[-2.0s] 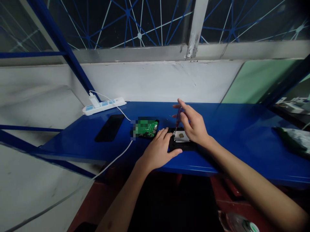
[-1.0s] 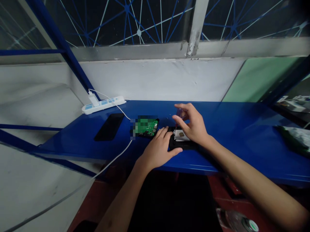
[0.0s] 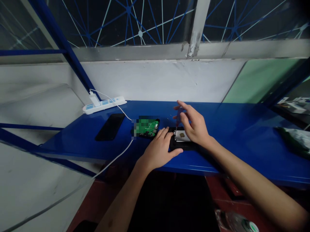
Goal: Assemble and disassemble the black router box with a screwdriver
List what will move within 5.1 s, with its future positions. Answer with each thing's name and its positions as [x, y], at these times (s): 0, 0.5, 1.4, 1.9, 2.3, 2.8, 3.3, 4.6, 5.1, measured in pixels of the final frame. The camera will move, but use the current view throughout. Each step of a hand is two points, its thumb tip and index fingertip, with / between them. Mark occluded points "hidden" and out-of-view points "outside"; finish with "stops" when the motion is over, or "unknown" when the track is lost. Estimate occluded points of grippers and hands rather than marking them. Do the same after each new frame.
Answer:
screwdriver with blue and red handle: [178, 119] [177, 119] [177, 119] [178, 119] [178, 119] [177, 119] [178, 120] [176, 117] [208, 115]
right hand: [182, 114]/[176, 101] [180, 115]/[175, 104] [178, 116]/[175, 101] [183, 115]/[177, 99] [177, 116]/[174, 104] [178, 116]/[175, 102] [174, 117]/[175, 107] [174, 118]/[173, 104] [204, 106]/[204, 101]

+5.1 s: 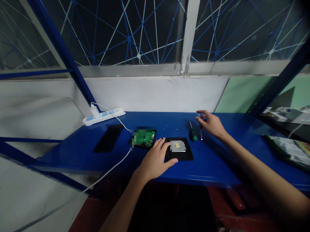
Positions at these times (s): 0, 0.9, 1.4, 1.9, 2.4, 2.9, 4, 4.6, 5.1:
green circuit board: [144, 137] [144, 137] [144, 137] [145, 135] [160, 146] [172, 145] stops
black router case shell: [143, 139] [143, 139] [143, 139] [145, 137] [160, 146] [172, 147] stops
black router cover with metal plate: [178, 148] [190, 153] [204, 152] [203, 156] stops
left hand: [177, 160]/[171, 144] [183, 166]/[179, 149] [199, 166]/[191, 149] [157, 150]/[150, 143] [174, 170]/[174, 156] [179, 164]/[181, 147] [166, 162]/[167, 132] stops
right hand: [197, 118]/[197, 113] [197, 124]/[199, 119] [198, 124]/[202, 116] [199, 123]/[202, 116] [199, 123]/[201, 116] [192, 127]/[191, 120] [181, 159]/[181, 146] [181, 159]/[179, 143] [183, 160]/[181, 141]

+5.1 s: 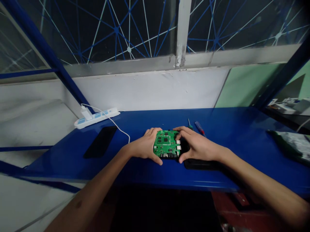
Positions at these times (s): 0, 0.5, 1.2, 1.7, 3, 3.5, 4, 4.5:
green circuit board: [167, 144] [167, 143] [168, 136] [169, 137] [170, 134] [174, 136] [175, 133] [173, 131]
left hand: [162, 165]/[164, 132] [162, 165]/[163, 129] [160, 154]/[156, 120] [163, 153]/[155, 115] [165, 149]/[162, 120] [173, 150]/[176, 119] [183, 156]/[165, 114] [172, 145]/[154, 112]
right hand: [179, 164]/[177, 142] [181, 150]/[172, 129] [182, 143]/[177, 122] [182, 145]/[178, 119] [178, 149]/[178, 117] [177, 152]/[180, 117] [179, 162]/[181, 115] [178, 149]/[184, 111]

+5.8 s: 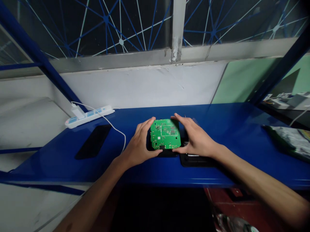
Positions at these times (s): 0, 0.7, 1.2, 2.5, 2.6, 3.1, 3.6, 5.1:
green circuit board: [165, 134] [168, 136] [169, 133] [164, 138] [163, 138] [160, 137] [162, 136] [163, 142]
left hand: [161, 149]/[155, 117] [170, 150]/[174, 117] [167, 146]/[175, 118] [161, 154]/[158, 122] [160, 153]/[157, 123] [157, 152]/[155, 129] [158, 152]/[154, 121] [157, 164]/[157, 124]
right hand: [175, 150]/[175, 112] [172, 152]/[176, 113] [174, 153]/[182, 108] [175, 154]/[175, 113] [175, 154]/[175, 113] [178, 145]/[179, 110] [177, 143]/[180, 109] [178, 148]/[173, 115]

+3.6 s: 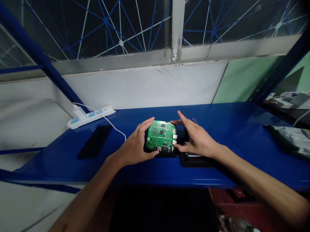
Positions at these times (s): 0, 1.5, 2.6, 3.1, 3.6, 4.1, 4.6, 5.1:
green circuit board: [161, 137] [164, 143] [165, 142] [164, 142] [164, 144] [165, 144] [166, 147] [160, 152]
left hand: [158, 152]/[154, 122] [157, 164]/[157, 125] [158, 164]/[155, 124] [160, 164]/[153, 122] [160, 165]/[157, 125] [160, 164]/[157, 128] [158, 166]/[160, 137] [162, 164]/[160, 138]
right hand: [176, 144]/[179, 110] [178, 148]/[173, 115] [179, 147]/[172, 116] [179, 147]/[172, 117] [178, 149]/[171, 118] [178, 149]/[170, 120] [176, 150]/[169, 124] [186, 141]/[182, 115]

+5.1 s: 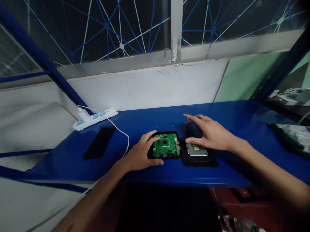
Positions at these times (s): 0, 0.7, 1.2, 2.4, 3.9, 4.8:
black router case shell: [165, 146] [164, 148] [164, 155] stops
black router cover with metal plate: [198, 152] [201, 153] [165, 133] [165, 135] [167, 134] [162, 139]
left hand: [164, 164]/[162, 138] [164, 162]/[162, 138] [162, 161]/[152, 126] [163, 152]/[154, 117] [175, 160]/[159, 110] [159, 156]/[156, 122]
right hand: [187, 141]/[184, 115] [210, 168]/[196, 127] [172, 152]/[169, 110] [172, 152]/[170, 116] [169, 161]/[172, 115] [172, 156]/[171, 118]

